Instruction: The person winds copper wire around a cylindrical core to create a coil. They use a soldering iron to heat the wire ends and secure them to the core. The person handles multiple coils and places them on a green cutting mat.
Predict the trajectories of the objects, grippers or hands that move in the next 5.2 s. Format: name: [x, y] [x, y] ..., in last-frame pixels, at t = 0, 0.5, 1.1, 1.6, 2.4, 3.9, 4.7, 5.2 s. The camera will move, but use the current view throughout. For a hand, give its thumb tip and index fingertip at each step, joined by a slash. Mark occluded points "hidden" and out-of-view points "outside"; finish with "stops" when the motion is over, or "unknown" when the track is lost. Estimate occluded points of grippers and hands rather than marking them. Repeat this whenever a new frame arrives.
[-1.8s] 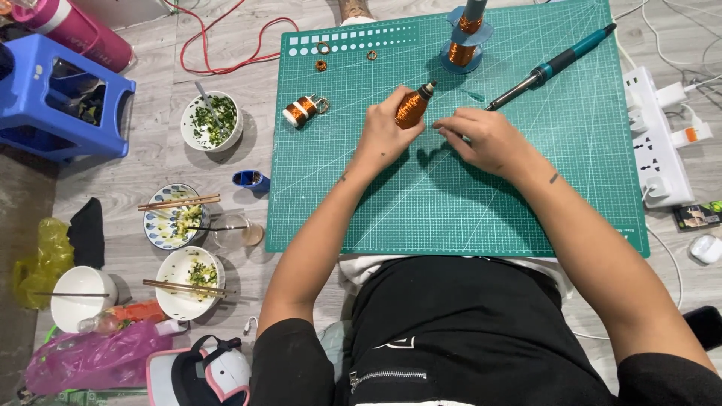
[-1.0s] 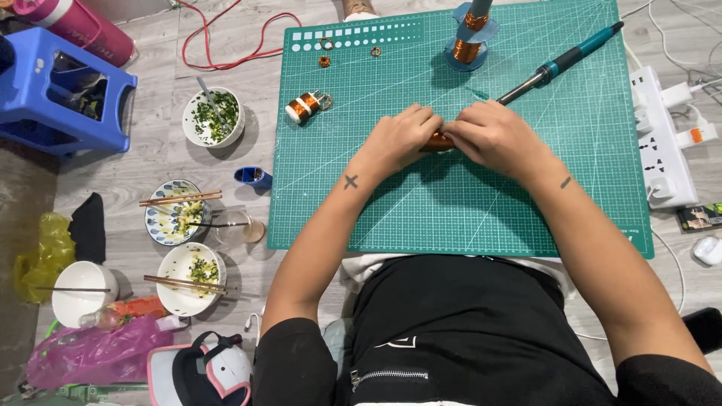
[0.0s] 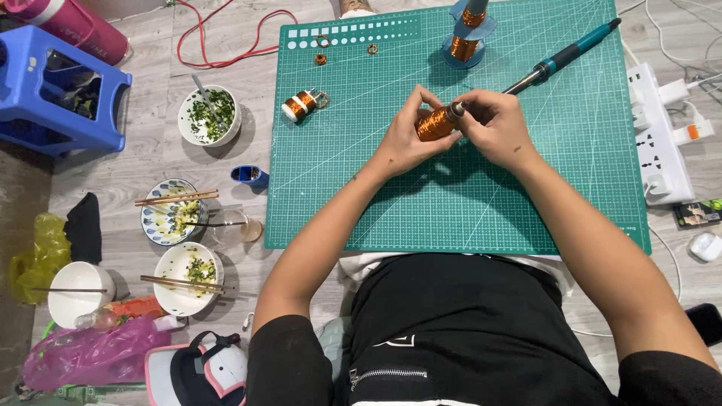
tapered copper wire coil on a core: [435, 124] [428, 110] [423, 114] [421, 115] [420, 117] [410, 115] [423, 125] [417, 121]
left hand: [457, 139]/[438, 108] [448, 114]/[446, 103] [445, 122]/[442, 120] [442, 122]/[440, 123] [440, 123]/[441, 123] [428, 122]/[425, 107] [442, 139]/[435, 121] [435, 131]/[428, 119]
right hand: [455, 109]/[449, 105] [451, 110]/[450, 105] [444, 118]/[448, 117] [446, 123]/[449, 124] [446, 121]/[450, 124] [456, 125]/[456, 121] [445, 130]/[448, 113] [442, 131]/[436, 113]

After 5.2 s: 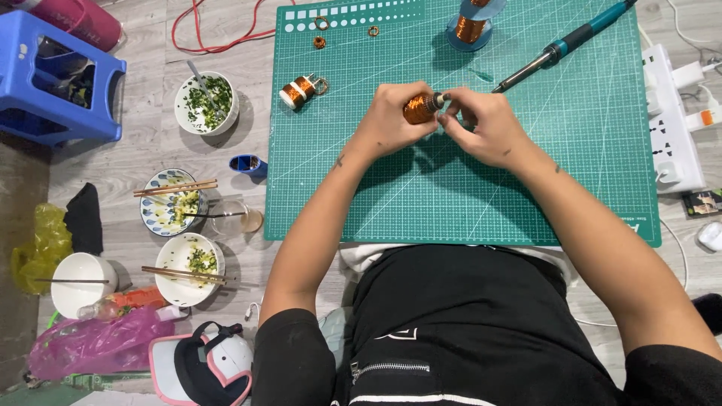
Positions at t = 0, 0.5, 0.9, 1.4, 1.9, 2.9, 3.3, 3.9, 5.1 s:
tapered copper wire coil on a core: [420, 108] [417, 99] [418, 100] [441, 132] [424, 96] [437, 130] [431, 110] [420, 90] [432, 102]
left hand: [439, 120]/[431, 106] [428, 120]/[427, 105] [410, 114]/[410, 96] [423, 124]/[426, 116] [427, 108]/[422, 86] [430, 137]/[437, 102] [439, 126]/[442, 91] [439, 105]/[430, 81] [426, 120]/[424, 96]
right hand: [446, 119]/[440, 101] [448, 115]/[444, 112] [434, 133]/[440, 132] [463, 109]/[453, 107] [438, 120]/[442, 120] [456, 109]/[448, 106] [459, 110]/[451, 99] [451, 105]/[441, 92] [445, 85]/[447, 91]

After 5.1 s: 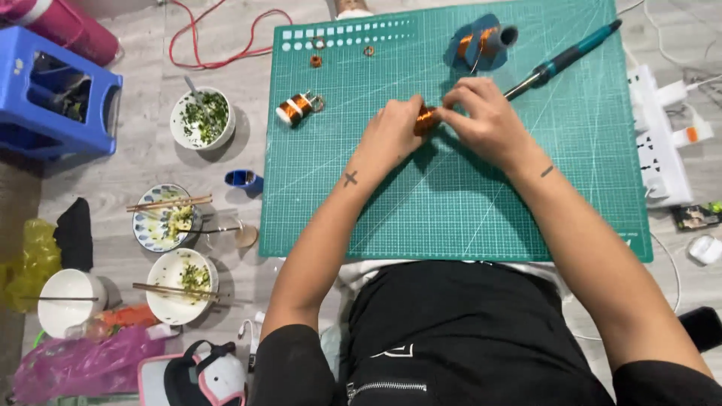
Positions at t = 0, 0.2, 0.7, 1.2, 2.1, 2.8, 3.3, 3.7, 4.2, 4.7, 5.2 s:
tapered copper wire coil on a core: [425, 121] [434, 135] [433, 123] [404, 54] [268, 69] [200, 113] [408, 106] [408, 106] [437, 141] [422, 125] [417, 112]
blue spool of copper wire: [474, 46] [474, 46] [474, 46] [464, 54] [463, 52] [490, 46] [496, 53] stops
gray tube wound with copper wire: [495, 39] [495, 39] [495, 39] [475, 27] [472, 28] [498, 23] [511, 21] stops
left hand: [420, 138]/[417, 115] [420, 150]/[428, 111] [434, 129]/[441, 106] [428, 64]/[408, 31] [294, 67]/[280, 52] [231, 114]/[216, 98] [423, 128]/[423, 86] [413, 122]/[409, 91] [431, 153]/[432, 124] [412, 131]/[415, 108] [412, 121]/[408, 101]
right hand: [437, 106]/[440, 112] [442, 107]/[441, 108] [450, 96]/[450, 92] [456, 36]/outside [449, 60]/[472, 10] [472, 68]/outside [440, 113]/[426, 60] [437, 126]/[442, 129] [453, 108]/[442, 109] [445, 123]/[438, 126] [438, 133]/[433, 137]

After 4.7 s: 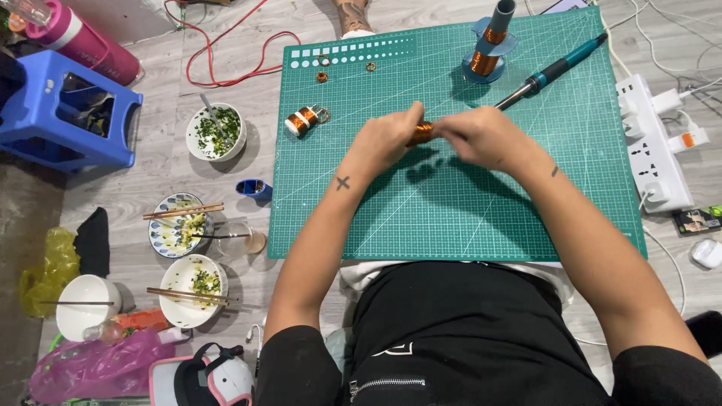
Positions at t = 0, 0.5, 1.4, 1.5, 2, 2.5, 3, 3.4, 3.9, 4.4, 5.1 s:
tapered copper wire coil on a core: [421, 133] [416, 120] [433, 146] [435, 147] [417, 118] [408, 108] [397, 102] [420, 111] [436, 126] [438, 130] [404, 110]
blue spool of copper wire: [485, 61] [485, 61] [485, 61] [485, 61] [485, 61] [485, 61] [485, 61] [485, 61] [485, 61] [485, 61] [464, 81]
gray tube wound with copper wire: [496, 30] [496, 30] [496, 30] [496, 30] [496, 30] [496, 30] [496, 30] [496, 30] [496, 30] [496, 30] [480, 59]
left hand: [412, 139]/[413, 117] [411, 129]/[407, 110] [426, 153]/[435, 125] [430, 152]/[442, 125] [434, 126]/[424, 99] [429, 121]/[416, 96] [418, 113]/[398, 86] [421, 126]/[418, 99] [432, 135]/[434, 115] [436, 141]/[453, 112] [420, 125]/[418, 85]
right hand: [443, 130]/[436, 133] [437, 141]/[432, 144] [446, 115]/[447, 116] [452, 112]/[446, 110] [450, 110]/[446, 103] [453, 111]/[450, 107] [449, 112]/[446, 107] [444, 112]/[443, 110] [446, 113]/[444, 110] [468, 85]/[482, 82] [475, 80]/[481, 56]

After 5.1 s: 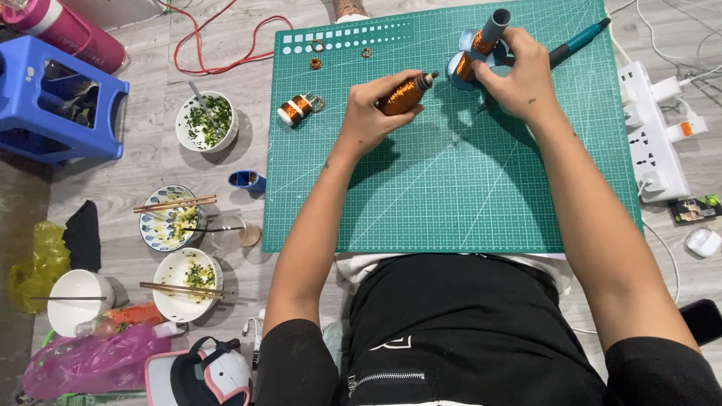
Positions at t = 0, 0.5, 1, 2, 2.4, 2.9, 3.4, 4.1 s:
tapered copper wire coil on a core: [404, 96] [329, 65] [203, 74] [147, 96] [369, 160] [400, 135] [435, 169] [436, 151]
blue spool of copper wire: [469, 64] [469, 64] [469, 64] [515, 39] stops
gray tube wound with copper wire: [486, 39] [483, 37] [481, 37] [531, 10] stops
left hand: [421, 112]/[419, 69] [355, 66]/[332, 31] [224, 59]/[189, 49] [167, 82]/[124, 79] [392, 180]/[399, 126] [409, 154]/[408, 107] [426, 184]/[432, 155] [431, 158]/[433, 134]
right hand: [478, 64]/[486, 37] [474, 61]/[483, 30] [473, 60]/[485, 27] [523, 31]/[543, 8] [446, 151]/[441, 68] [434, 180]/[434, 177] [446, 125]/[439, 135] [465, 136]/[439, 132]

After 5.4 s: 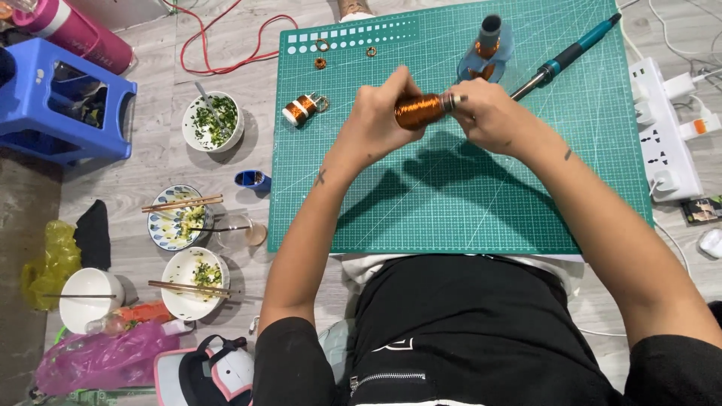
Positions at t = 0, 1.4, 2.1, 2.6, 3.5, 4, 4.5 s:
tapered copper wire coil on a core: [419, 111] [406, 69] [341, 93] [324, 88] [306, 85] [275, 85] [258, 88]
gray tube wound with copper wire: [487, 43] [493, 24] [492, 102] [476, 126] [479, 113] [516, 91] [519, 85]
left hand: [422, 128]/[417, 94] [435, 85]/[425, 47] [369, 102]/[363, 83] [350, 95]/[344, 80] [335, 89]/[326, 73] [304, 83]/[294, 68] [289, 88]/[278, 71]
right hand: [463, 115]/[460, 118] outside/[497, 2] [502, 82]/[489, 71] [493, 137]/[484, 112] [499, 121]/[483, 99] [539, 92]/[524, 70] [550, 82]/[522, 52]

